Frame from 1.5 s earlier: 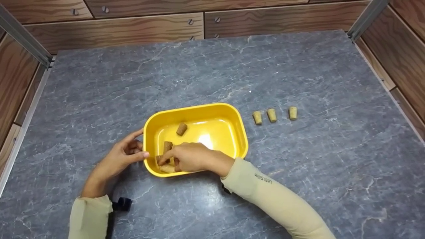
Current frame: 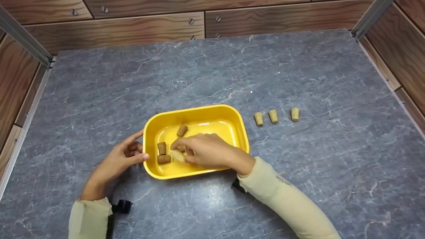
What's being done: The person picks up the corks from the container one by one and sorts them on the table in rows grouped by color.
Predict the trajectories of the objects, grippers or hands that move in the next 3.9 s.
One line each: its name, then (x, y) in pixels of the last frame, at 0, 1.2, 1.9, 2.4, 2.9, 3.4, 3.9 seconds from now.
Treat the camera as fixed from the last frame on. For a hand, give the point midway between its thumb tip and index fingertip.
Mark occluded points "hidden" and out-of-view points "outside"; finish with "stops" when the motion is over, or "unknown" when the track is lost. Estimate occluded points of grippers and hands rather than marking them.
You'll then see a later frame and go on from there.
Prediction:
light tan cork: (177, 156) (284, 105) (315, 104) (313, 109) (311, 112) (307, 112) (306, 112)
right hand: (186, 156) (287, 110) (318, 107) (316, 112) (314, 115) (309, 115) (304, 112)

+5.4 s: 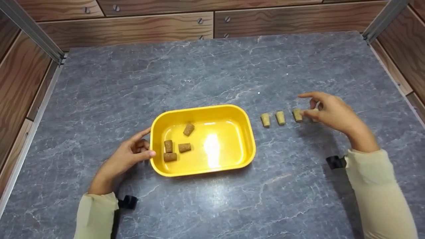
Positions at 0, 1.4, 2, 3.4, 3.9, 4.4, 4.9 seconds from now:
dark brown cork: (185, 147) (185, 147) (185, 147) (187, 151) (186, 157) (191, 151) (217, 129)
right hand: (301, 108) (205, 143) (195, 146) (199, 156) (194, 159) (198, 154) (223, 135)

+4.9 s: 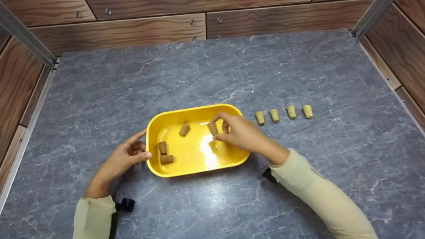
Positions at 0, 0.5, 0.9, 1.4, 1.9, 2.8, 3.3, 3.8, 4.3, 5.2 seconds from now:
dark brown cork: (212, 128) (240, 121) (262, 120) (270, 136) (268, 143) stops
right hand: (218, 134) (245, 127) (265, 127) (273, 142) (272, 147) (273, 148) (273, 148) (273, 146) (251, 142) (180, 151)

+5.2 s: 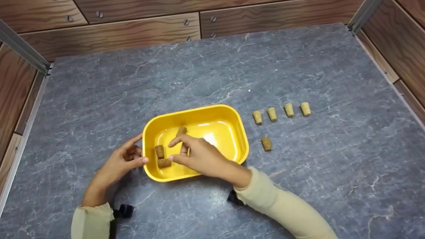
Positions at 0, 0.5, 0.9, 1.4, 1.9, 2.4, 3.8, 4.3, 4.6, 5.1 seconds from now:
dark brown cork: (164, 163) (164, 163) (164, 163) (164, 163) (164, 165) (184, 154) (195, 164) (196, 163) (196, 162) (206, 144)
right hand: (177, 155) (172, 159) (174, 163) (176, 166) (177, 166) (196, 157) (199, 167) (202, 166) (198, 164) (213, 148)

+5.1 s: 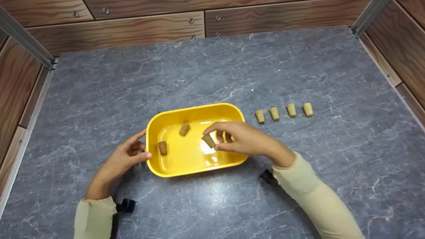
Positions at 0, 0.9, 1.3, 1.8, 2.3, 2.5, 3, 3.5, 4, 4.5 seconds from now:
dark brown cork: (209, 141) (281, 132) (279, 140) (282, 139) stops
right hand: (215, 145) (284, 137) (282, 144) (286, 144) (289, 143) (289, 144) (289, 141) (276, 129) (248, 118) (215, 112)

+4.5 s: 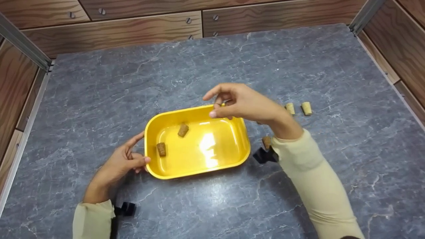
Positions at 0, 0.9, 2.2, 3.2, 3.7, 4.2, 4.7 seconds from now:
dark brown cork: (183, 131) (183, 131) (185, 132) (185, 138) (183, 136) (197, 112) (256, 109)
right hand: (213, 112) (188, 123) (190, 139) (193, 144) (193, 142) (206, 120) (262, 117)

